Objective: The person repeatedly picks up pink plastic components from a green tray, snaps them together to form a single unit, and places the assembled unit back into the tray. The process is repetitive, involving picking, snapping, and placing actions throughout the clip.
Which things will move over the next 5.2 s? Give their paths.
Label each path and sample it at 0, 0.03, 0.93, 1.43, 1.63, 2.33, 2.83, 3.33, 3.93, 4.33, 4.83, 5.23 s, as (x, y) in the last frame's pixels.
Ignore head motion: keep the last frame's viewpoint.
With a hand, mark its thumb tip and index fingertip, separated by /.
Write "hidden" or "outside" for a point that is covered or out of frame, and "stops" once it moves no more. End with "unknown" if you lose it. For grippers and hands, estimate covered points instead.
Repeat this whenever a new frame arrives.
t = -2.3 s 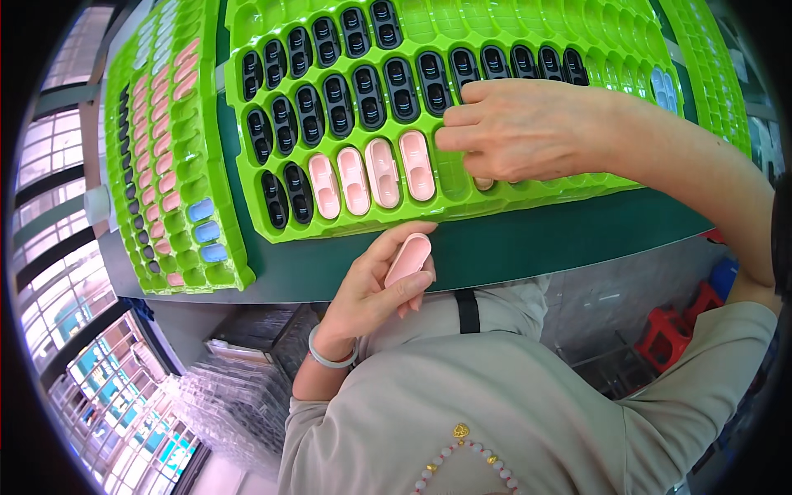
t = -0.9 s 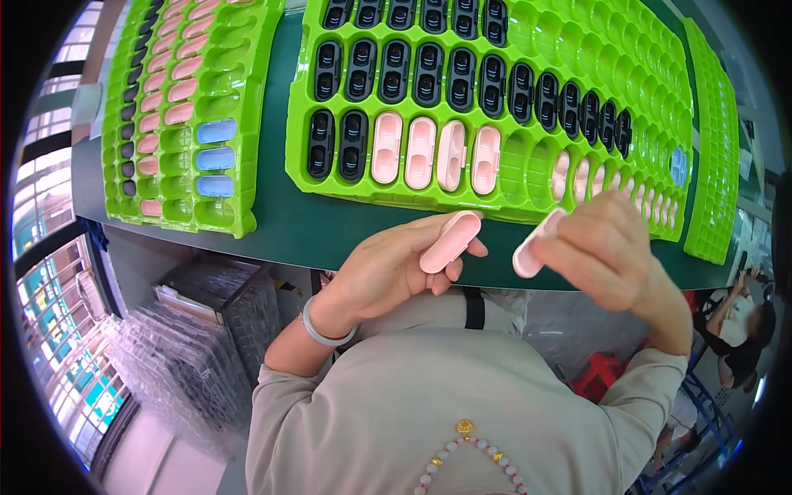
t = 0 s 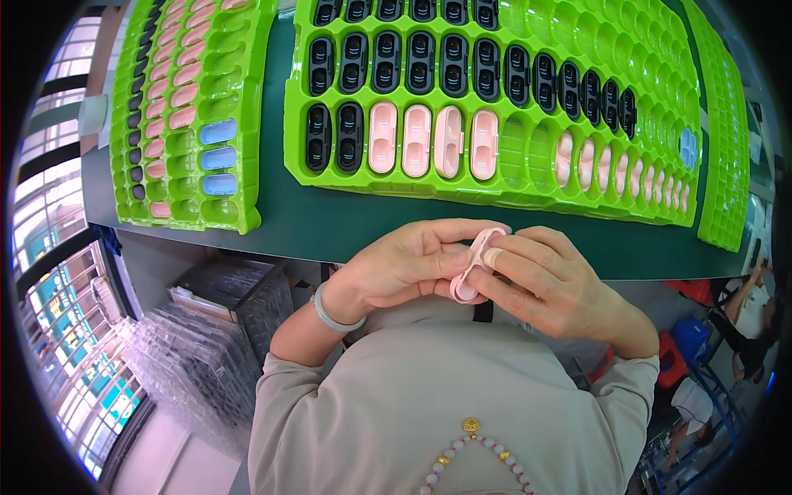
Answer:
pink oval case shell: (475, 264) (475, 264) (493, 244) (505, 247) (510, 254) (503, 259) (535, 154) (515, 151) stops
pink molded insert: (479, 265) (479, 265) (496, 251) (505, 259) (509, 262) (503, 264) (534, 154) (515, 151) stops
pink oval case shell: outside outside outside outside outside outside outside outside outside outside (206, 28) (460, 260)
left hand: (467, 253)/(498, 230) (468, 253)/(498, 230) (480, 260)/(497, 218) (480, 269)/(495, 239) (482, 260)/(495, 238) (476, 261)/(488, 240) (487, 249)/(481, 182) (422, 247)/(434, 206) (188, 102)/(177, 94) (228, 20)/(224, 8) (217, 60)/(211, 60) (456, 288)/(467, 245)
right hand: (497, 292)/(486, 275) (496, 293)/(484, 277) (499, 287)/(501, 275) (523, 253)/(516, 234) (523, 253)/(514, 235) (537, 255)/(503, 236) (547, 141)/(541, 123) (576, 178)/(576, 157) (577, 186)/(579, 154) (574, 174)/(576, 151) (567, 178)/(576, 145) (564, 168)/(571, 158)

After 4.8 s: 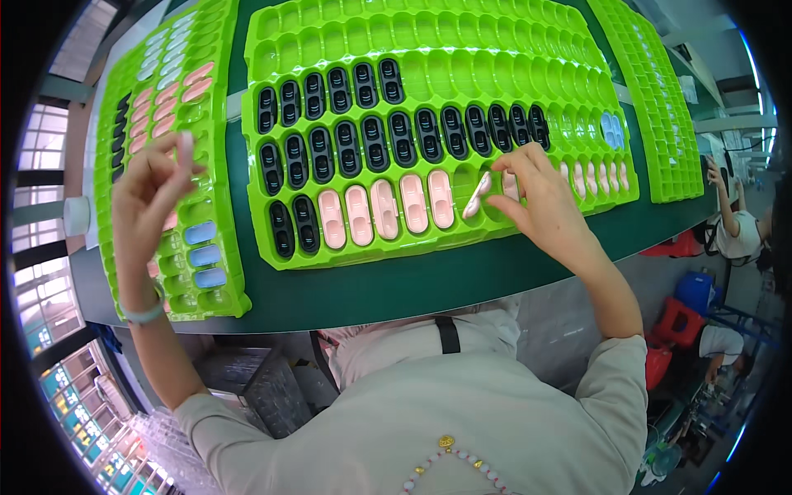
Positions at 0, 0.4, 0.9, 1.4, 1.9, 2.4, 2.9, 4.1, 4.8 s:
pink oval case shell: (184, 153) (418, 300) (442, 288) (445, 300) (439, 305) (456, 303) (458, 304) (461, 298) (458, 295)
pink molded insert: (478, 194) (479, 199) (490, 266) (470, 295) (460, 293) (456, 303) stops
left hand: (191, 171)/(186, 171) (423, 323)/(424, 286) (440, 297)/(443, 278) (448, 315)/(458, 284) (425, 292)/(447, 281) (439, 300)/(460, 270) (442, 302)/(466, 274) (452, 302)/(470, 279) (450, 308)/(457, 268)
right hand: (499, 205)/(497, 174) (493, 197)/(495, 187) (500, 273)/(501, 260) (464, 317)/(464, 304) (474, 305)/(458, 298) (475, 320)/(460, 314) (479, 323)/(468, 315) (480, 318)/(473, 310) (473, 303)/(472, 272)

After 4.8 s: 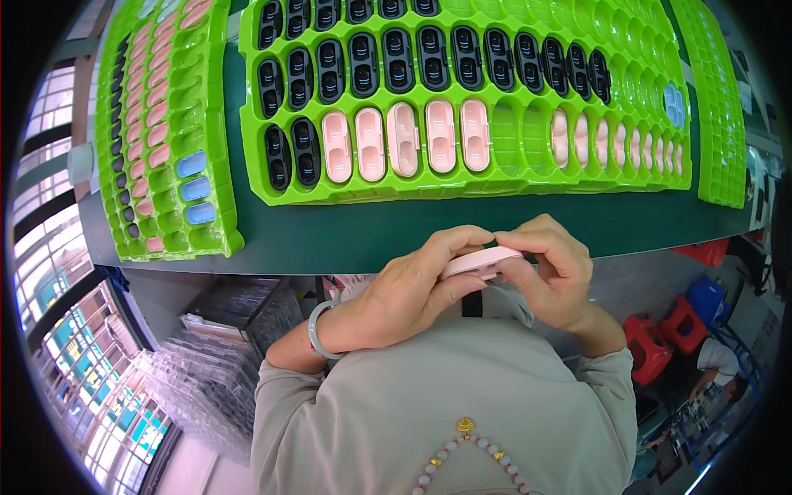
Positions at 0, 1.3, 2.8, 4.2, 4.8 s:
pink oval case shell: (481, 259) (509, 139) stops
pink molded insert: (484, 267) (509, 139) stops
pink oval case shell: (194, 15) (194, 15) (387, 265) (470, 273) (476, 271)
pink molded insert: (559, 137) (559, 137) (514, 218) (510, 276) (479, 273)
left hand: (469, 272)/(484, 225) (475, 280)/(492, 256) (377, 279)/(386, 247) (463, 257)/(505, 237) (468, 279)/(499, 245)
right hand: (497, 271)/(503, 233) (590, 111)/(597, 93) (518, 233)/(546, 202) (522, 297)/(515, 284) (490, 295)/(488, 291)

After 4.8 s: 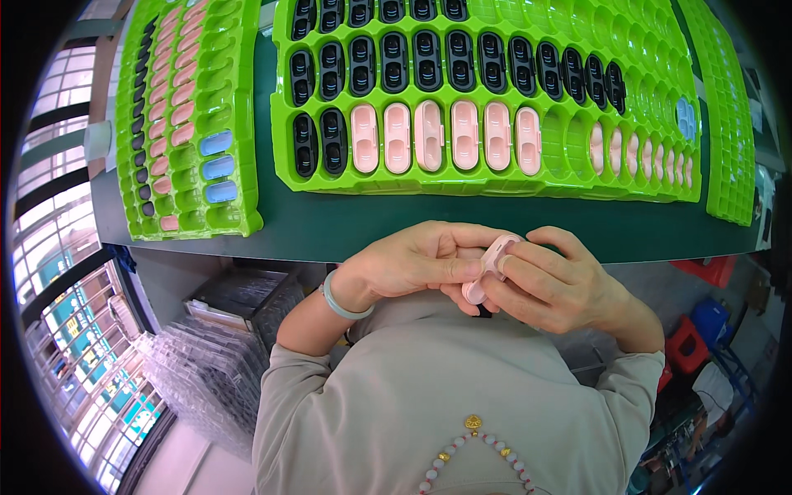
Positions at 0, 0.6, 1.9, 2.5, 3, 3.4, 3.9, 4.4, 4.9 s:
pink oval case shell: (490, 267) (506, 265) (517, 257) (534, 238) (530, 244) (526, 226) (532, 230) (517, 261) (510, 255)
pink molded insert: (493, 269) (508, 270) hidden (530, 248) (528, 250) (524, 229) (529, 232) (518, 265) (511, 258)
left hand: (482, 273)/(513, 243) (484, 263)/(506, 232) (497, 268)/(507, 240) (496, 249)/(506, 224) (500, 245)/(504, 227) (490, 219)/(499, 210) (499, 225)/(506, 214) (500, 277)/(511, 240) (491, 286)/(511, 240)
right hand: (502, 291)/(501, 285) (510, 286)/(507, 275) (505, 270)/(523, 239) (530, 247)/(530, 222) (512, 251)/(518, 233) (522, 247)/(527, 198) (527, 230)/(524, 213) (519, 270)/(520, 226) (523, 251)/(521, 231)

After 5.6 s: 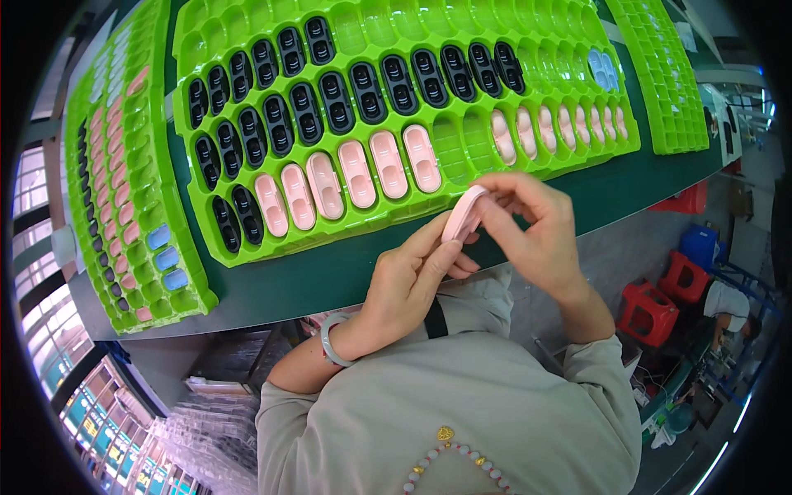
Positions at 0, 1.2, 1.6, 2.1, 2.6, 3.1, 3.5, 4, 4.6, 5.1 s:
pink oval case shell: (463, 215) (453, 157) stops
pink molded insert: (468, 219) (453, 157) stops
pink oval case shell: (137, 82) (125, 82) (314, 305) (432, 267) (440, 244) (437, 281) (425, 282) (419, 304) (425, 275) (434, 270)
pink molded insert: (502, 136) (502, 136) (502, 136) (502, 137) (515, 156) (464, 271) (431, 280) (520, 261) (431, 282) (451, 283)
left hand: (454, 245)/(458, 211) (120, 90)/(117, 98) (316, 327)/(312, 293) (439, 287)/(444, 256) (453, 269)/(452, 232) (449, 290)/(447, 253) (440, 292)/(434, 254) (436, 316)/(422, 271) (428, 283)/(413, 241) (429, 284)/(429, 248)
right hand: (479, 200)/(476, 180) (535, 145)/(546, 129) (501, 147)/(505, 131) (514, 148)/(508, 120) (523, 158)/(529, 142) (468, 303)/(459, 306) (463, 303)/(447, 281) (515, 273)/(509, 256) (446, 298)/(426, 288) (460, 302)/(442, 291)

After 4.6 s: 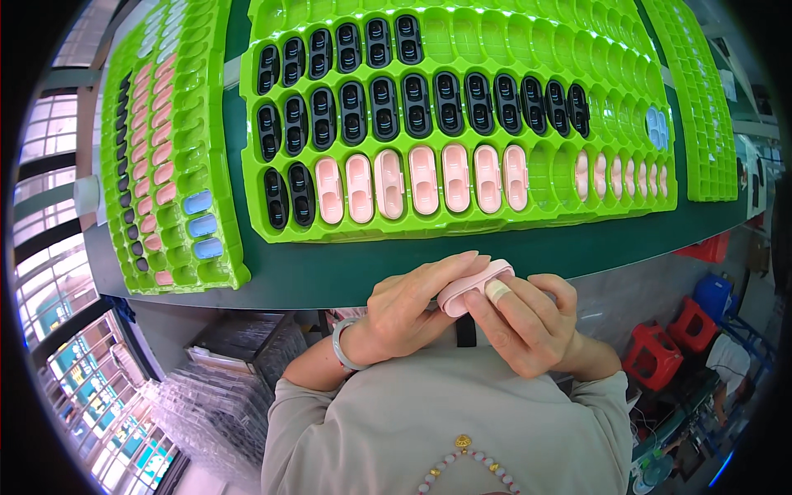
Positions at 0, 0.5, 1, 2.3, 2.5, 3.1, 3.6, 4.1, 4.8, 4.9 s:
pink oval case shell: (475, 285) (482, 281) (482, 266) (468, 260) (485, 255) (549, 179) (549, 179) hidden hidden hidden
pink molded insert: (479, 292) (498, 296) (483, 272) (468, 270) (487, 264) (549, 179) (549, 179) hidden hidden hidden
pink oval case shell: (165, 193) (165, 193) (165, 193) (165, 193) (165, 193) (165, 193) (164, 192) (201, 249) (485, 277) (484, 273)
left hand: (476, 293)/(473, 250) (475, 293)/(485, 260) (477, 299)/(481, 244) (449, 261)/(458, 243) (471, 269)/(478, 240) (259, 169)/(252, 153) (173, 200)/(167, 187) (203, 261)/(195, 253) (493, 295)/(505, 248) (492, 290)/(500, 240)
right hand: (490, 310)/(477, 297) (504, 315)/(492, 302) (490, 294)/(477, 276) (476, 268)/(475, 247) (505, 256)/(501, 238) (554, 166)/(561, 149) (636, 194)/(638, 194) (598, 188)/(612, 172) (579, 182)/(582, 162) (581, 183)/(583, 163)

